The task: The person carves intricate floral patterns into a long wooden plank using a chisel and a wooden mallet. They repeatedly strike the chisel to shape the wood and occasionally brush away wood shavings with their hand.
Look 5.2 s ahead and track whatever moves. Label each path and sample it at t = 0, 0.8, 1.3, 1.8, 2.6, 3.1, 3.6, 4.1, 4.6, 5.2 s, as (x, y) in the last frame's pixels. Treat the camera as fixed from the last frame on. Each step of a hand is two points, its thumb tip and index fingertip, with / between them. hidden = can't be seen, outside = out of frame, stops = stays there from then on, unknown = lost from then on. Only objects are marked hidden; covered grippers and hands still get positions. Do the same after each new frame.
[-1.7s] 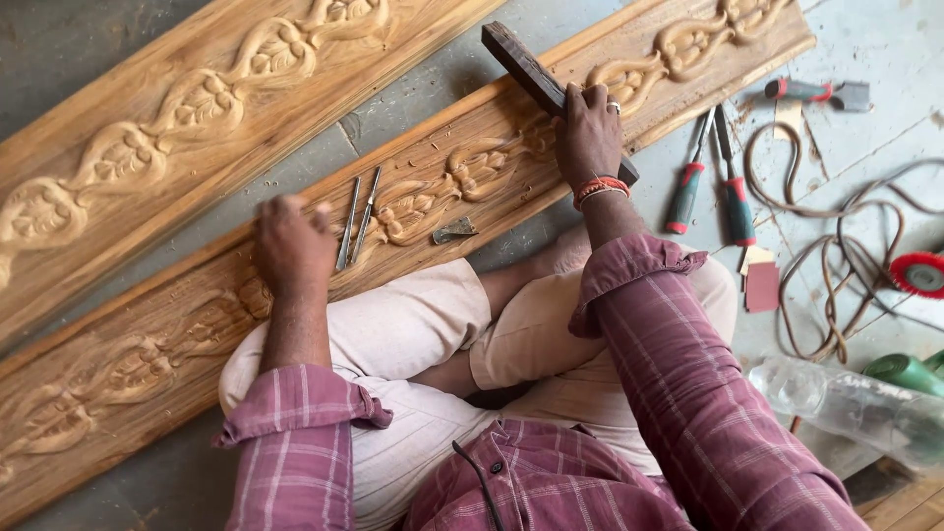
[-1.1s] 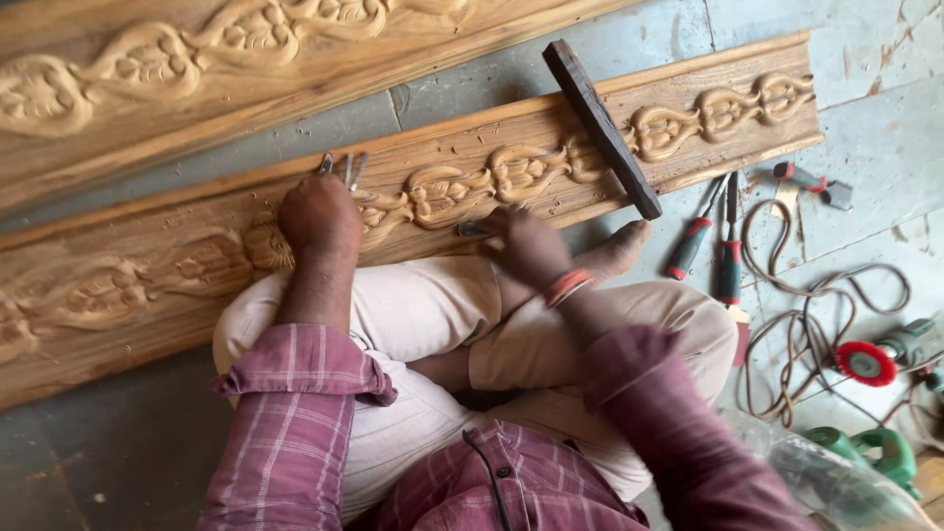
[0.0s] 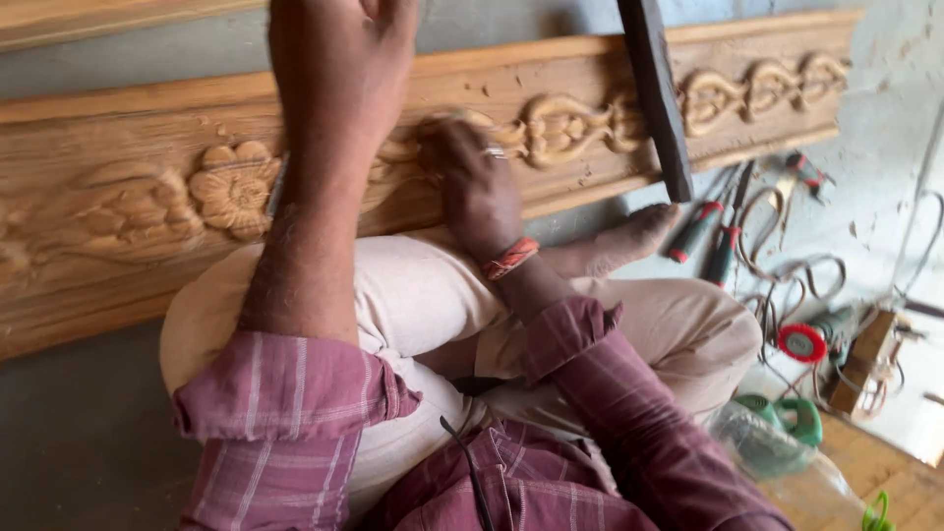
small folded piece of sandpaper: hidden (449, 113) hidden hidden hidden (448, 120) (582, 189) (467, 117) (480, 111) (557, 181)
left hand: outside/(385, 5) outside/(388, 16) outside/(391, 13) outside/(392, 19) (418, 6)/(405, 18) outside/(400, 33) (533, 167)/(525, 146) (492, 127)/(490, 114) (506, 115)/(489, 105) (576, 179)/(565, 180)
right hand: (455, 166)/(433, 136) (461, 150)/(443, 123) (453, 149)/(433, 128) (474, 140)/(464, 121) (464, 163)/(453, 138) (471, 162)/(449, 140) (597, 172)/(585, 168) (713, 143)/(715, 113) (732, 167)/(736, 142) (585, 203)/(588, 192)

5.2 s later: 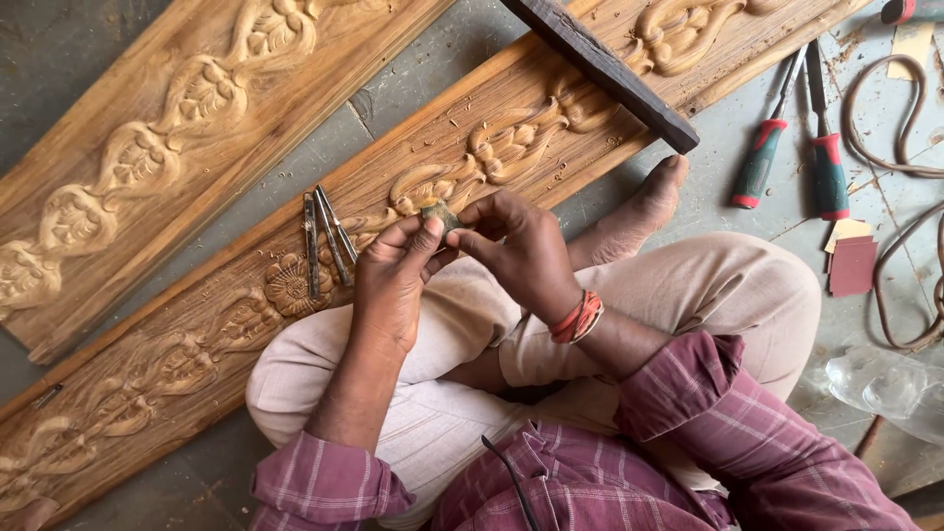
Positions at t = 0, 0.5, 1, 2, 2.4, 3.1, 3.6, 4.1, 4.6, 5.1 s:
small folded piece of sandpaper: (440, 220) (381, 187) (411, 182) (428, 171) (429, 168) (433, 167) (443, 170) (420, 177) (411, 178) (436, 161)
left hand: (431, 221)/(437, 219) (386, 194)/(382, 188) (408, 186)/(399, 189) (416, 175)/(407, 171) (421, 172)/(416, 166) (423, 168)/(420, 163) (434, 166)/(430, 162) (418, 174)/(417, 163) (421, 171)/(414, 164) (451, 156)/(452, 157)
right hand: (451, 239)/(464, 221) (520, 173)/(518, 151) (537, 160)/(532, 139) (553, 159)/(546, 142) (552, 156)/(548, 137) (548, 154)/(545, 143) (546, 155)/(543, 145) (557, 157)/(553, 142) stops

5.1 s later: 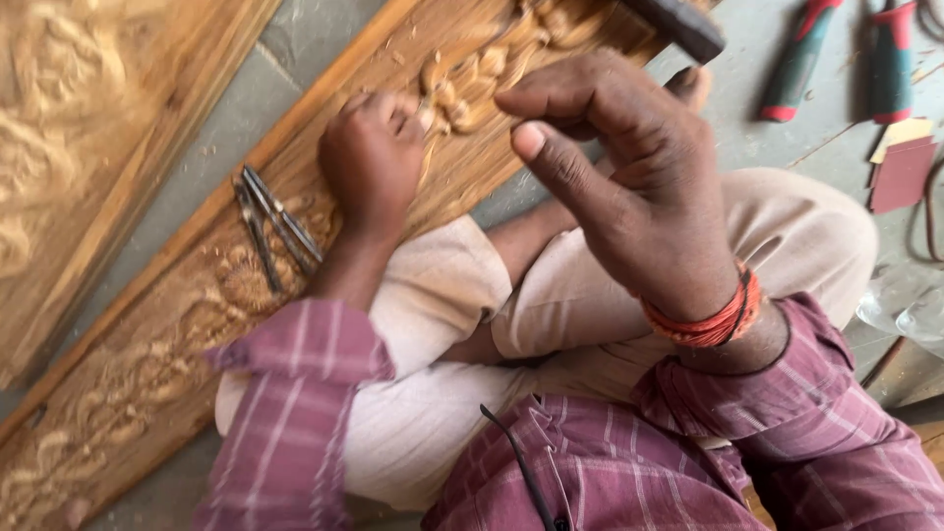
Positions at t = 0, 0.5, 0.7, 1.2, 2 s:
small folded piece of sandpaper: (393, 115) (421, 87) (407, 129) (418, 80) hidden
left hand: (410, 105)/(410, 107) (410, 113)/(409, 117) (395, 139)/(393, 139) (413, 99)/(401, 108) (367, 115)/(361, 128)

